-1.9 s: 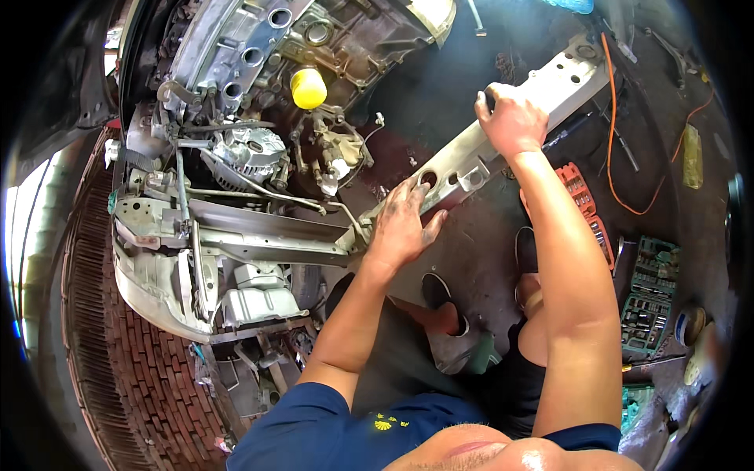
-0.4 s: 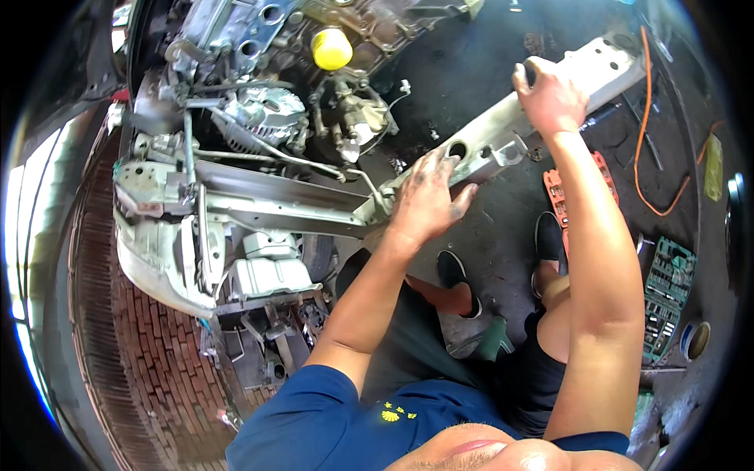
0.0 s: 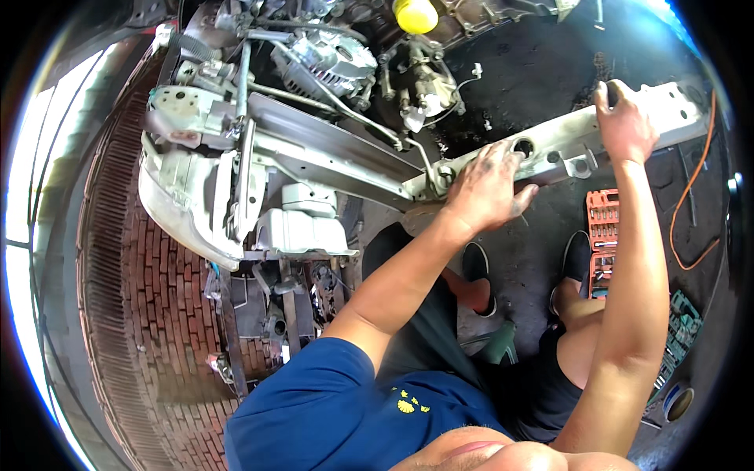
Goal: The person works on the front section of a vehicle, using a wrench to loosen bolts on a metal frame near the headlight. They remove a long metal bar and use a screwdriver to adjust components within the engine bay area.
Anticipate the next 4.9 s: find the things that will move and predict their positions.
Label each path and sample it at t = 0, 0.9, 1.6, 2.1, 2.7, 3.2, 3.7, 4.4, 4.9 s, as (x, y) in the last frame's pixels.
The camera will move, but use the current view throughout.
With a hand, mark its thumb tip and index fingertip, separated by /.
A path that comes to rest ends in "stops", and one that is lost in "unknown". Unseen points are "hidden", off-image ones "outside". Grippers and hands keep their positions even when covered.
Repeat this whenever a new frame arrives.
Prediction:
left hand: (532, 187)/(518, 152) (536, 189)/(522, 151) (537, 186)/(521, 153) (538, 182)/(522, 157) (541, 175)/(527, 156) (532, 176)/(526, 155) (521, 175)/(516, 163) (323, 302)/(309, 275) (168, 195)/(170, 162)
right hand: (600, 86)/(611, 79) (603, 87)/(618, 79) (606, 86)/(617, 85) (607, 88)/(618, 89) (613, 80)/(622, 77) (487, 159)/(492, 135) (482, 161)/(488, 148) (652, 278)/(662, 258) (593, 343)/(600, 340)

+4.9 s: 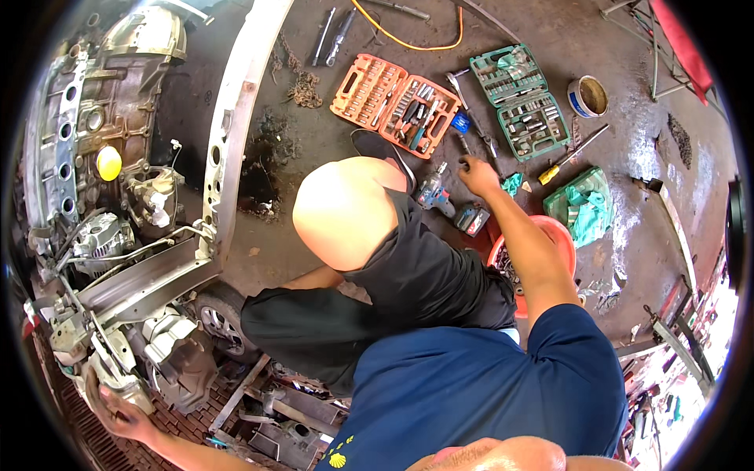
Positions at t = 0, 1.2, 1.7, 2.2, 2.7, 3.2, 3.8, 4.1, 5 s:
teal-handled screwdriver: (495, 159) hidden (197, 93) (176, 204) (166, 224) (163, 220) (168, 230) stops
left hand: (97, 393)/(83, 375) (93, 398)/(87, 380) (84, 383)/(77, 373) (68, 366)/(60, 358) (66, 373)/(58, 363) (64, 369)/(58, 361) (64, 370)/(58, 360) (62, 368)/(55, 355) (60, 376)/(53, 361)
right hand: (458, 169)/(463, 160) (426, 106)/(434, 98) (190, 114)/(210, 98) (196, 201)/(198, 185) (194, 229)/(181, 200) (182, 211)/(188, 209) (187, 213)/(192, 228) (183, 211)/(189, 222) (182, 226)/(189, 219)

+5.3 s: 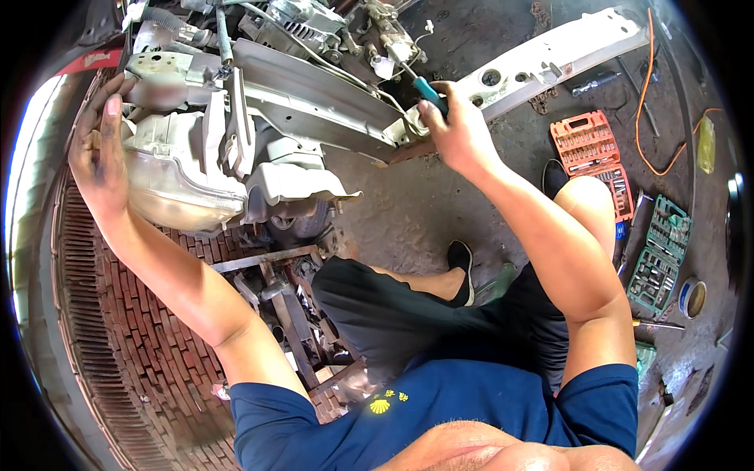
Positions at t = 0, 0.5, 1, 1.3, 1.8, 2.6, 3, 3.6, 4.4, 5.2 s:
teal-handled screwdriver: (418, 81) (418, 80) (414, 82) (415, 83) (416, 82) (418, 83) (414, 82) (414, 84) (415, 85) (405, 93)
right hand: (423, 94)/(428, 92) (431, 87)/(431, 109) (427, 91)/(429, 99) (425, 89)/(420, 110) (425, 90)/(423, 110) (423, 93)/(430, 99) (425, 93)/(419, 114) (417, 103)/(425, 104) (419, 111)/(430, 100) (417, 114)/(419, 115)

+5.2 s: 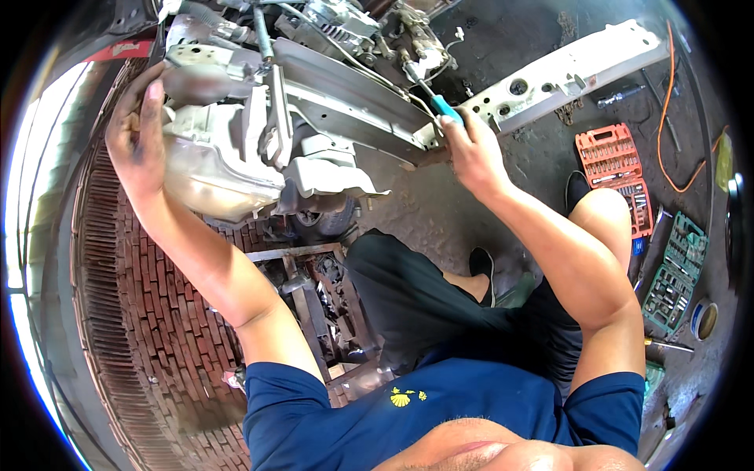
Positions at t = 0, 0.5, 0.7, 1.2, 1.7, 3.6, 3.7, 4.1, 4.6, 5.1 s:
teal-handled screwdriver: (435, 99) (315, 4) (275, 15) outside outside outside outside outside outside hidden
long gray hose with metal pipe end: (263, 34) (263, 34) (260, 29) (294, 2) (291, 14) (303, 4) (304, 2) outside outside outside
left hand: (156, 84)/(161, 66) (169, 79)/(168, 68) (170, 79)/(168, 68) (174, 84)/(168, 74) (174, 79)/(170, 70) (178, 66)/(170, 56) (178, 64)/(170, 55) (182, 74)/(173, 68) (173, 81)/(164, 78) (164, 88)/(157, 87)
right hand: (445, 120)/(448, 121) (291, 35)/(324, 38) (264, 44)/(296, 36) outside (317, 19)/(336, 7) outside outside outside outside outside

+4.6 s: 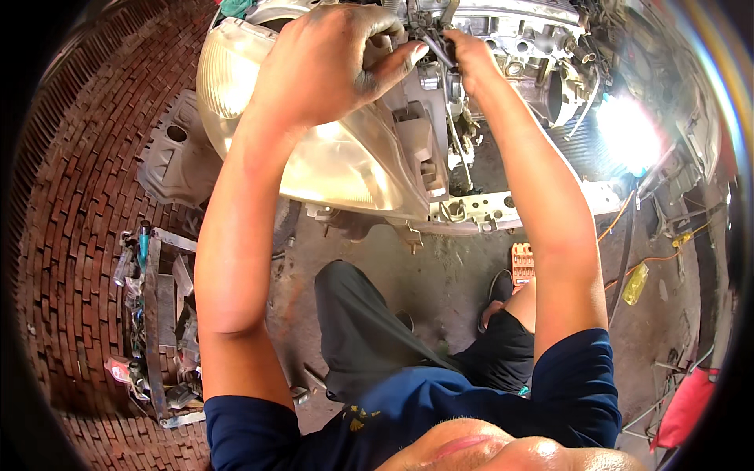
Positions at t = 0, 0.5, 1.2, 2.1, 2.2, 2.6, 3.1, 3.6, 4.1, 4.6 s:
long gray hose with metal pipe end: (437, 49) (433, 50) hidden (436, 64) (413, 56) hidden hidden hidden hidden hidden
left hand: (425, 57)/(401, 35) (414, 51)/(397, 37) (405, 46)/(404, 24) (388, 49)/(385, 32) (383, 53)/(380, 36) (386, 42)/(396, 28) (385, 36)/(394, 26) (384, 32)/(386, 19) (376, 41)/(380, 30) (350, 32)/(352, 22)
right hand: (439, 29)/(437, 38) (443, 35)/(444, 24) (487, 86)/(479, 82) (451, 98)/(462, 93) (444, 59)/(451, 64) (430, 45)/(432, 53) (427, 34)/(430, 44) (428, 15)/(433, 15) (467, 46)/(469, 58) outside

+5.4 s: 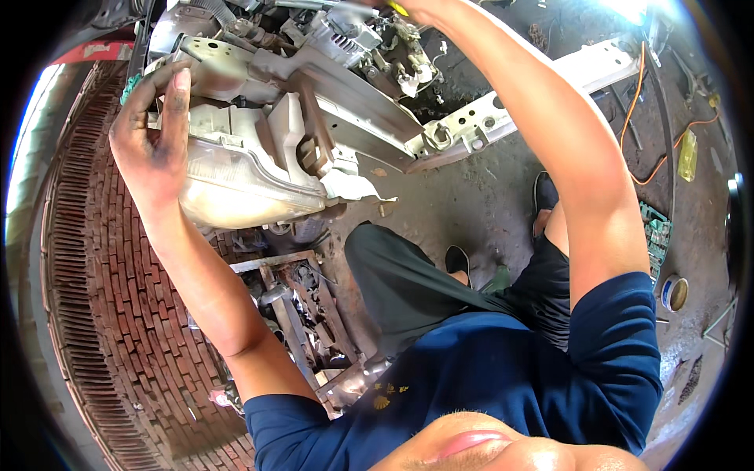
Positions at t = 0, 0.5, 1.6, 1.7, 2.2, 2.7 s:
long gray hose with metal pipe end: (336, 6) (356, 53) stops
left hand: (183, 78)/(184, 63) (156, 104)/(163, 87) unknown
right hand: outside (417, 104)/(423, 108) (425, 378)/(427, 365) (422, 380)/(427, 368) (467, 243)/(466, 229) (470, 227)/(474, 212)

